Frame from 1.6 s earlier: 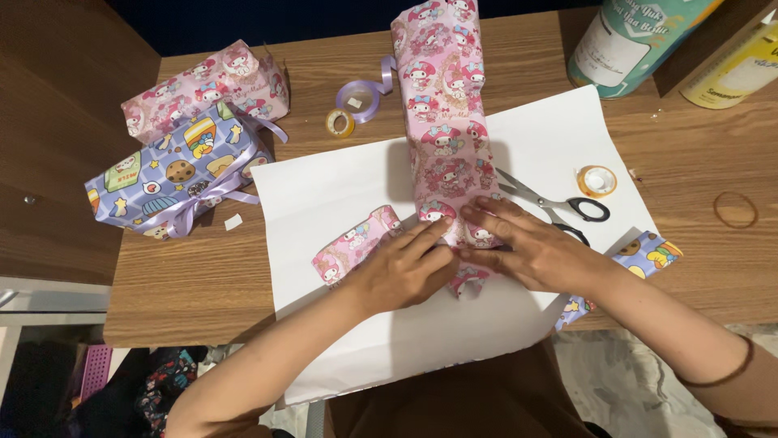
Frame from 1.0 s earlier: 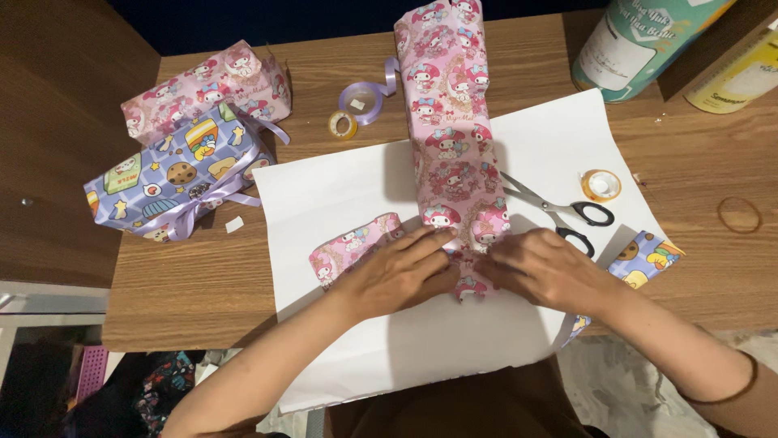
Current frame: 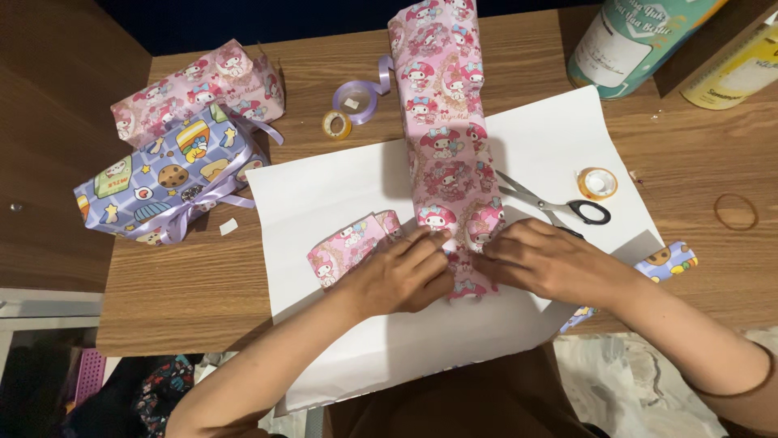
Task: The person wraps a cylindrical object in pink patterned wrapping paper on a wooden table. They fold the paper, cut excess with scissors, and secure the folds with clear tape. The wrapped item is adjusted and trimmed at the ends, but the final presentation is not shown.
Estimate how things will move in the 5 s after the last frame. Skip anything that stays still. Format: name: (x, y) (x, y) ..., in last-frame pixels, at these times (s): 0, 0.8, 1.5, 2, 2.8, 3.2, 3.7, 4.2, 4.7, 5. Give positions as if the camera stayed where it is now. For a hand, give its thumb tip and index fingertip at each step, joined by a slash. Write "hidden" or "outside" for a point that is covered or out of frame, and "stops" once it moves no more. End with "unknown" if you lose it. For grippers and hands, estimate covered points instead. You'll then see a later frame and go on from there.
left hand: (440, 280)/(435, 276) (447, 280)/(437, 277) (433, 280)/(445, 270) (435, 288)/(446, 269) (441, 291)/(448, 273) (448, 285)/(448, 282) (451, 264)/(451, 260) (448, 280)/(453, 270) (445, 278)/(450, 277) (426, 274)/(456, 260)
right hand: (518, 281)/(482, 264) (492, 288)/(481, 283) (497, 282)/(485, 279) (513, 267)/(484, 259) (494, 264)/(484, 262) (494, 265)/(484, 262) (493, 263)/(488, 262) (505, 269)/(487, 259) (475, 260)/(480, 241) (488, 267)/(469, 256)

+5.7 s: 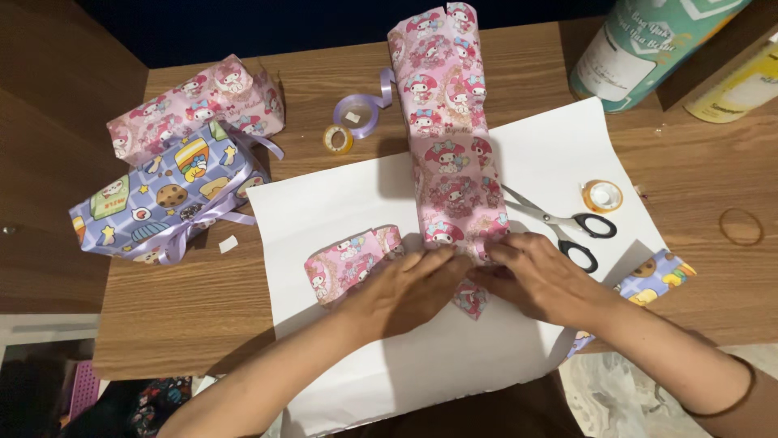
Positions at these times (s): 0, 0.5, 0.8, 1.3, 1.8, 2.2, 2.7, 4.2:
left hand: (441, 293)/(456, 267) (440, 290)/(464, 265) (445, 303)/(453, 285) (441, 289)/(448, 279) (440, 289)/(443, 283) (442, 283)/(445, 284) (446, 275)/(442, 279) (458, 282)/(468, 264)
right hand: (486, 287)/(487, 248) (495, 294)/(477, 268) (504, 295)/(485, 279) (491, 287)/(484, 281) (492, 281)/(489, 274) (491, 283)/(481, 272) (490, 283)/(482, 275) (481, 280)/(482, 274)

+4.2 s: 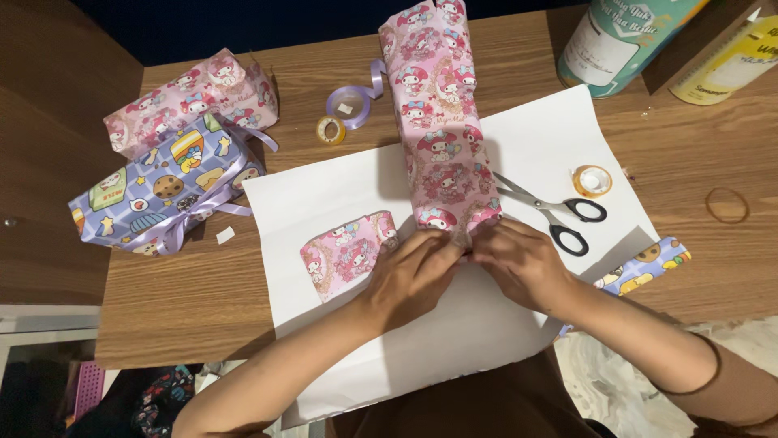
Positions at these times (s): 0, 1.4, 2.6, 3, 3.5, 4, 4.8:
left hand: (452, 262)/(460, 242) (454, 258)/(452, 252) (450, 251)/(455, 250) (451, 245)/(455, 241) (453, 251)/(452, 225) (450, 243)/(451, 228) (449, 243)/(442, 243)
right hand: (475, 260)/(475, 254) (480, 257)/(477, 248) (481, 243)/(465, 222) (478, 244)/(465, 222) (481, 255)/(468, 218) (478, 244)/(467, 219) (536, 151)/(521, 129)

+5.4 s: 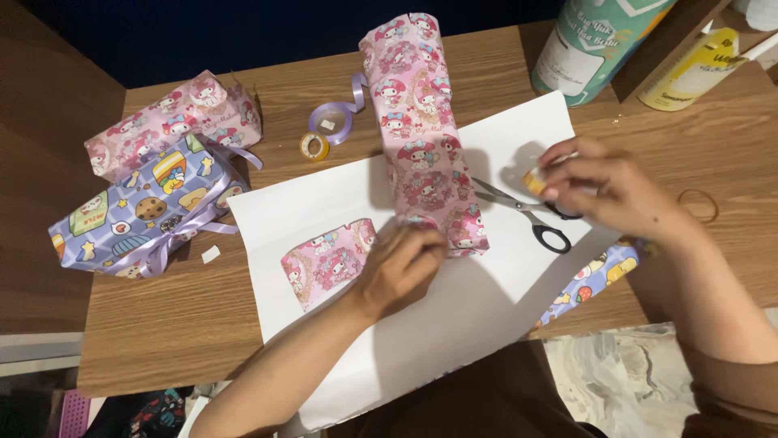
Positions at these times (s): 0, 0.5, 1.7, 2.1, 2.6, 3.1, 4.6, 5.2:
clear tape roll with orange core: (537, 184) (472, 264) (476, 260) hidden hidden hidden (491, 234) (494, 225)
left hand: (441, 254)/(437, 254) (448, 274)/(451, 250) (435, 266)/(430, 269) (431, 260)/(427, 262) (429, 258)/(425, 261) (429, 256)/(421, 263) (459, 269)/(473, 225) (476, 242)/(486, 220)
right hand: (556, 203)/(543, 192) (485, 282)/(472, 266) (460, 267)/(489, 263) (455, 261)/(474, 247) (456, 257)/(475, 238) (457, 250)/(470, 234) (483, 236)/(475, 218) (573, 228)/(575, 192)

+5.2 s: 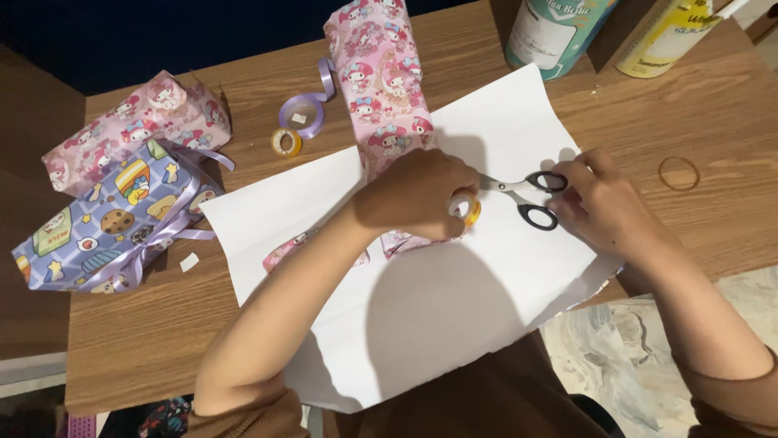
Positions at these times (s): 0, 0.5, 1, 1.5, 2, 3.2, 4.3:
pink patterned wrapped package: (389, 122) (389, 123) (389, 120) (390, 121) (388, 121) (384, 123) (406, 115)
clear tape roll with orange core: (464, 208) (471, 213) (479, 218) (482, 227) (481, 226) (492, 183) hidden
black-handled scissors: (509, 187) (519, 203) (562, 262) (487, 260) (485, 257) (496, 247) (548, 247)
left hand: (453, 227)/(463, 204) (457, 235)/(482, 204) (457, 227)/(493, 212) (462, 231)/(498, 214) (464, 226)/(500, 211) (466, 193)/(509, 160) (401, 162)/(397, 116)
right hand: (551, 204)/(550, 168) (550, 228)/(553, 199) (583, 303)/(607, 262) (503, 296)/(528, 262) (503, 291)/(525, 265) (513, 287)/(536, 258) (437, 241)/(442, 187)

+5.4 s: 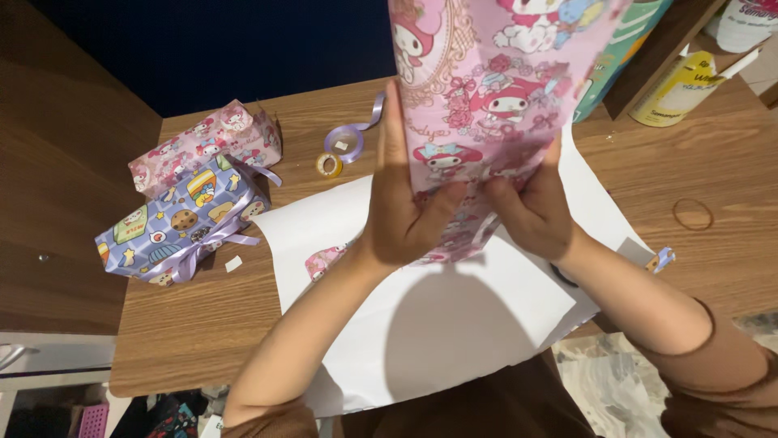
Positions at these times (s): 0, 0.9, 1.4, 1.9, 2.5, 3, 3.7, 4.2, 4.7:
pink patterned wrapped package: (477, 116) (459, 137) (469, 152) (473, 152) (471, 150) (467, 143) (496, 120) (427, 141) (451, 150)
left hand: (460, 181)/(391, 82) (433, 209)/(406, 167) (420, 167)/(404, 151) (447, 79)/(454, 68) (432, 159)/(435, 104) (460, 130)/(371, 113) (488, 248)/(418, 140) (404, 200)/(417, 136) (401, 195)/(427, 123)
right hand: (496, 181)/(520, 110) (512, 213)/(509, 172) (474, 220)/(523, 125) (496, 225)/(527, 138) (494, 225)/(516, 154) (486, 224)/(510, 154) (503, 180)/(539, 137) (470, 259)/(471, 184) (503, 179)/(540, 139)

